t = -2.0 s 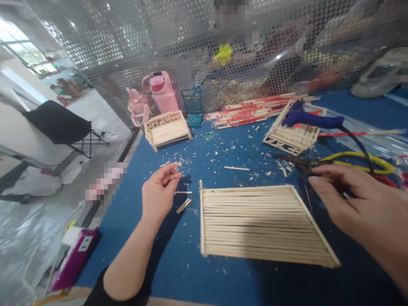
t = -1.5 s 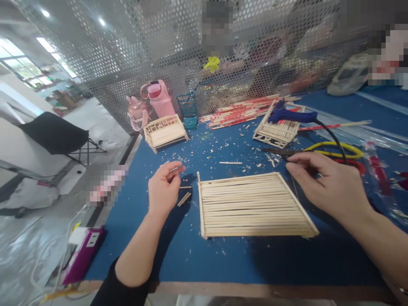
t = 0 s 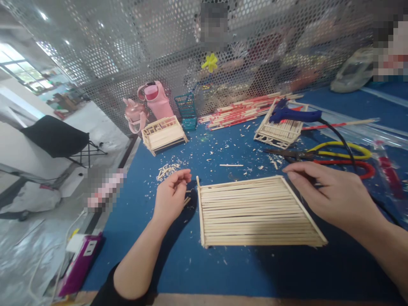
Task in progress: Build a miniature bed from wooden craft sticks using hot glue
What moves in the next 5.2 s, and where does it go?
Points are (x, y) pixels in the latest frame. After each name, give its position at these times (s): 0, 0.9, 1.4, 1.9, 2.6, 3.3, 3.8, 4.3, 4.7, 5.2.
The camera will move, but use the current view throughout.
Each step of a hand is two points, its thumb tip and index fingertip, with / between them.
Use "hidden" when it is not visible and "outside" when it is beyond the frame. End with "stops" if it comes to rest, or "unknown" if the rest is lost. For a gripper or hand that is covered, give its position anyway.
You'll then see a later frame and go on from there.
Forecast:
blue hot glue gun: (291, 114) (291, 114) (291, 114) (291, 114) (291, 114) (288, 114) (284, 114) (311, 94) (348, 67) (258, 165)
left hand: (184, 180)/(190, 171) (180, 181)/(196, 177) (181, 182)/(197, 179) (179, 183)/(196, 179) (183, 184)/(191, 172) (197, 182)/(201, 183) stops
right hand: (291, 172)/(283, 175) (290, 174)/(281, 175) (298, 162)/(291, 154) (308, 137)/(319, 113) (216, 181)/(198, 169) (299, 128)/(296, 105) (293, 131)/(293, 117) unknown

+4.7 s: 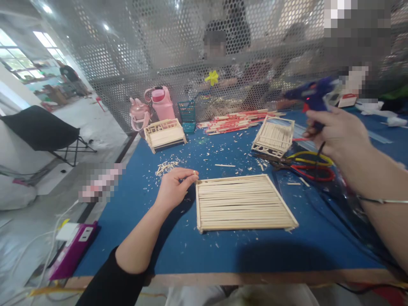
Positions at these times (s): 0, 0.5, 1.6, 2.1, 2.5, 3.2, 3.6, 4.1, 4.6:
slatted wooden stick bed base: (240, 203) (240, 203) (240, 203) (240, 203) (240, 203) (240, 203) (240, 203) (238, 202) (232, 198)
blue hot glue gun: (314, 94) (248, 161) (230, 168) (228, 168) (226, 165) (232, 166) (229, 168) (298, 175) (299, 188)
left hand: (196, 175)/(199, 177) (196, 175)/(199, 177) (196, 176)/(199, 176) (197, 176)/(200, 176) (196, 176)/(199, 177) (197, 176)/(200, 176) (197, 175)/(200, 176) (194, 179)/(195, 167) (195, 192)/(196, 168)
right hand: (298, 118)/(303, 118) (257, 176)/(250, 168) (227, 174)/(233, 183) (227, 173)/(234, 182) (223, 171)/(233, 180) (227, 173)/(239, 183) (226, 175)/(239, 184) (293, 183)/(288, 203) (296, 194)/(285, 204)

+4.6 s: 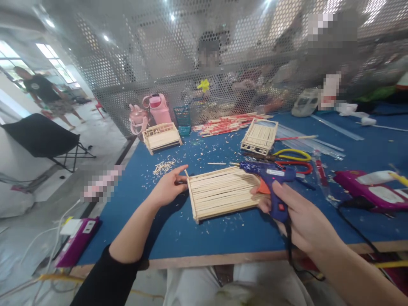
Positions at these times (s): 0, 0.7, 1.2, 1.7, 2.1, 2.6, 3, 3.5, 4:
slatted wooden stick bed base: (223, 192) (219, 179) (248, 180) (229, 178) stops
blue hot glue gun: (273, 177) (236, 137) (257, 129) (223, 134) (280, 146) (287, 240) (280, 243) (274, 243) (277, 239)
left hand: (189, 187)/(190, 167) (198, 207)/(181, 178) (230, 220)/(203, 187) (236, 222)/(205, 190) (237, 197)/(233, 184) (240, 196)/(242, 194) (235, 197)/(235, 195) stops
right hand: (269, 181)/(263, 192) (234, 139)/(227, 146) (252, 136)/(251, 140) (224, 135)/(220, 142) (277, 157)/(274, 158) (295, 258)/(285, 231) (292, 261)/(285, 234) (288, 262)/(278, 232) (287, 253)/(277, 229)

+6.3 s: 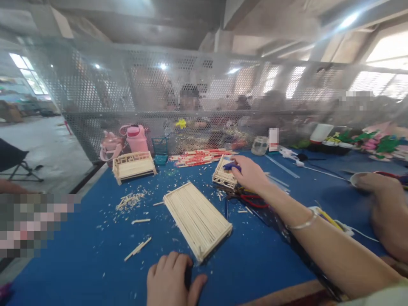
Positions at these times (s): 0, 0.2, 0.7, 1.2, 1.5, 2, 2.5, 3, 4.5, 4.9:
blue hot glue gun: (233, 167) (240, 173) stops
left hand: (197, 265)/(192, 264) (201, 260)/(198, 261) (191, 256)/(191, 256) (196, 257)/(189, 252) (195, 251)/(191, 255) (196, 258)/(191, 255) (180, 263)/(181, 267) (180, 267)/(180, 269) (188, 252)/(187, 255) (188, 251)/(188, 254)
right hand: (235, 166)/(230, 163) (238, 202)/(231, 203) (200, 241)/(189, 235) (192, 243)/(193, 249) (193, 243)/(195, 252) (194, 243)/(195, 249) (199, 242)/(189, 239) (236, 208)/(243, 219) (187, 244)/(184, 241) (186, 242)/(189, 250)

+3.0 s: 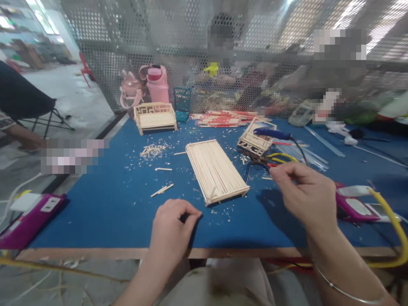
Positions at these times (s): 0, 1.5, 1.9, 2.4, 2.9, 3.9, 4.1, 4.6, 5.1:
left hand: (196, 210)/(196, 212) (204, 200)/(203, 202) (205, 199)/(204, 202) (204, 200)/(201, 201) (197, 208)/(206, 185) (197, 206)/(213, 186) stops
right hand: (270, 167)/(272, 180) (207, 193)/(204, 190) (207, 191)/(208, 198) (207, 192)/(206, 197) (209, 191)/(207, 196) (211, 190)/(211, 198) (216, 190)/(209, 190) (209, 189)/(208, 194) (210, 189)/(210, 197)

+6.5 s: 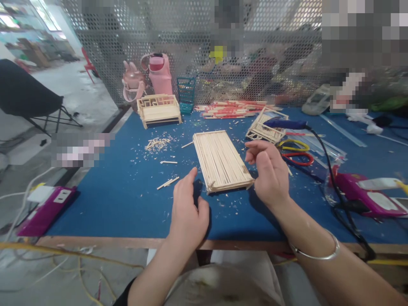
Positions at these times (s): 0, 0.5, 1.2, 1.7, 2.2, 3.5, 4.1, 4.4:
slatted wooden stick bed base: (221, 160) (221, 160) (219, 159) (224, 155) (224, 155) (216, 156) (210, 153) (210, 154)
left hand: (197, 197)/(197, 168) (202, 192)/(203, 184) (196, 190)/(197, 185) (191, 184)/(191, 173) (200, 178)/(190, 160) (182, 142)/(190, 141) (184, 159)/(192, 157) (188, 161)/(194, 163)
right hand: (260, 155)/(245, 147) (260, 144)/(249, 143) (243, 150)/(237, 152) (250, 148)/(243, 148) (233, 170)/(218, 164) (223, 179)/(199, 172) (222, 182)/(195, 170) (223, 183)/(197, 170)

